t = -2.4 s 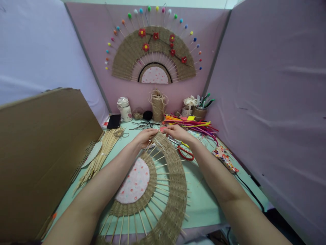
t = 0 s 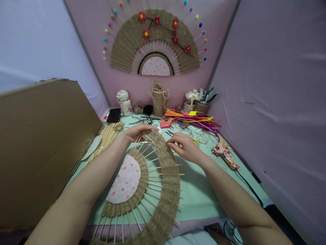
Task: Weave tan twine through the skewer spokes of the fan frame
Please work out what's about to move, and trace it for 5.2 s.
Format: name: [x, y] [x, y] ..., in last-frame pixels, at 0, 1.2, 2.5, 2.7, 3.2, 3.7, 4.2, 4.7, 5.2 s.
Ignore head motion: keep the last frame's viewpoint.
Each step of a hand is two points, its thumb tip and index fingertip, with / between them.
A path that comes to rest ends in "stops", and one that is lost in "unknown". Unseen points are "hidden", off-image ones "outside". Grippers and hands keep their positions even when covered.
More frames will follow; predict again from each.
woven semicircular fan frame with skewer spokes: [145, 184] [143, 176] [143, 167] [142, 167] [142, 166] [143, 164] [145, 164] [144, 160] [146, 159]
tan twine strand: [168, 142] [172, 136] [169, 138] [169, 137] [169, 137] [170, 138] [169, 139] [171, 135] [172, 135]
left hand: [153, 129]/[158, 129] [133, 152]/[136, 145] [133, 144]/[131, 142] [133, 145]/[130, 142] [132, 144]/[131, 141] [132, 143]/[130, 141] [134, 142]/[131, 142] [130, 141]/[127, 141] [131, 141]/[130, 139]
right hand: [170, 143]/[168, 146] [174, 137]/[170, 140] [170, 140]/[168, 140] [170, 139]/[168, 141] [173, 133]/[167, 136] [172, 134]/[168, 139] [169, 140]/[168, 141] [172, 137]/[170, 139] [176, 131]/[171, 135]

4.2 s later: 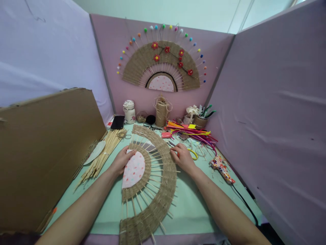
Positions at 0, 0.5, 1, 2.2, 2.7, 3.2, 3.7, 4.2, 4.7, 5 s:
woven semicircular fan frame with skewer spokes: [148, 172] [147, 168] [148, 168] [147, 163] [145, 159] [145, 157] [146, 156] [149, 153] [149, 151] [147, 149]
tan twine strand: [171, 149] [173, 146] [174, 146] [174, 145] [174, 147] [173, 146] [172, 147] [174, 145] [175, 144] [178, 143]
left hand: [139, 150]/[136, 149] [136, 148]/[132, 148] [136, 149]/[134, 147] [133, 147]/[129, 146] [130, 146]/[127, 145] [130, 145]/[125, 146] [130, 144]/[128, 145] [135, 156]/[136, 151] [134, 153]/[136, 149] [132, 152]/[135, 148]
right hand: [172, 151]/[170, 151] [174, 147]/[172, 149] [178, 142]/[173, 146] [174, 147]/[172, 150] [177, 145]/[172, 149] [173, 148]/[170, 149] [171, 151]/[170, 148] [174, 149]/[173, 146] [176, 148]/[174, 146] [179, 145]/[175, 144]

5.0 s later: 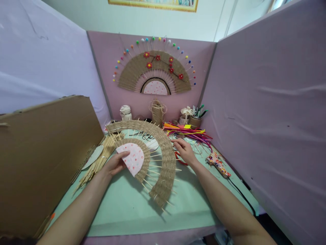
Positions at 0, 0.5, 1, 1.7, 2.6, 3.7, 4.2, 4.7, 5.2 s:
woven semicircular fan frame with skewer spokes: [145, 150] [143, 147] [143, 146] [142, 143] [138, 140] [135, 137] [133, 136] [135, 128] [139, 133]
tan twine strand: [173, 141] [175, 141] [173, 142] [175, 140] [172, 144] [173, 144] [172, 145] [178, 138] [182, 141]
left hand: [130, 154]/[132, 150] [128, 151]/[129, 147] [129, 151]/[131, 147] [129, 151]/[130, 146] [128, 149]/[128, 144] [125, 148]/[125, 141] [124, 147]/[124, 141] [130, 139]/[130, 133] [134, 144]/[133, 138]
right hand: [174, 143]/[171, 143] [176, 141]/[172, 143] [173, 146]/[170, 142] [177, 139]/[173, 142] [173, 145]/[170, 146] [175, 142]/[172, 146] [173, 143]/[170, 147] [179, 141]/[175, 141] [184, 145]/[179, 143]

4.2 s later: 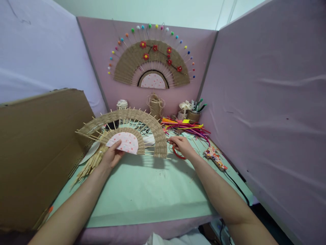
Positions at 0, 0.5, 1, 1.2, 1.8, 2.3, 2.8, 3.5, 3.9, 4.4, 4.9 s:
woven semicircular fan frame with skewer spokes: [130, 131] [132, 123] [136, 127] [135, 126] stops
tan twine strand: [169, 140] [175, 132] [180, 136] [180, 136] [179, 138] [180, 138] [178, 141] [176, 142] [174, 143] [176, 141] [178, 143]
left hand: [121, 142]/[120, 136] [127, 134]/[126, 128] [131, 139]/[130, 133] [131, 139]/[130, 133] [130, 138]/[129, 133] stops
right hand: [170, 137]/[168, 141] [176, 135]/[172, 135] [181, 139]/[177, 137] [181, 139]/[178, 138] [181, 138]/[178, 139] [183, 136]/[177, 138] [179, 141]/[177, 143] [177, 143]/[175, 143] [176, 145]/[174, 146] [177, 143]/[175, 143] [179, 142]/[179, 144]

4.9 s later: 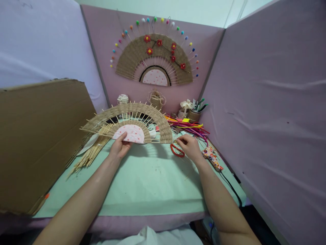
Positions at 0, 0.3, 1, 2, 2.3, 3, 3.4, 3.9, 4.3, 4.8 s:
woven semicircular fan frame with skewer spokes: [132, 122] [134, 124] [139, 127] [142, 134] stops
tan twine strand: [176, 141] [177, 145] [184, 159] [180, 162] [181, 164] [175, 148] [174, 147] [175, 144] [175, 140] [173, 145]
left hand: [127, 133]/[126, 127] [129, 134]/[129, 128] [131, 135]/[131, 129] [161, 147]/[171, 151] [160, 151]/[167, 152] [160, 153]/[167, 152] [160, 153]/[168, 152] [162, 155]/[167, 152] [162, 156]/[167, 152] [153, 146]/[163, 148]
right hand: [177, 140]/[177, 142] [177, 146]/[177, 145] [175, 151]/[175, 153] [172, 148]/[171, 148] [170, 152]/[168, 153] [174, 151]/[175, 152] [175, 149]/[173, 150] [176, 145]/[175, 146] [176, 140]/[174, 142] [172, 142]/[172, 144]

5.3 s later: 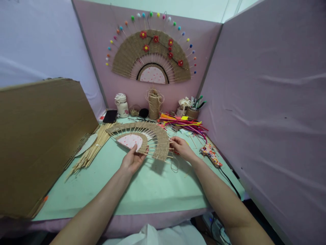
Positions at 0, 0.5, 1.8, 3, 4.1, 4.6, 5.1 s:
tan twine strand: [173, 158] [173, 142] [178, 137] [173, 141] stops
left hand: [135, 145]/[139, 142] [138, 147]/[140, 142] [136, 146]/[138, 139] [130, 145]/[132, 138] [126, 146]/[130, 138] [125, 146]/[129, 138] [120, 143]/[129, 143]
right hand: [169, 140]/[170, 143] [173, 142]/[172, 144] [178, 137]/[178, 139] [171, 143]/[173, 144] [172, 141]/[172, 144] [173, 139]/[174, 141] [176, 139]/[174, 142]

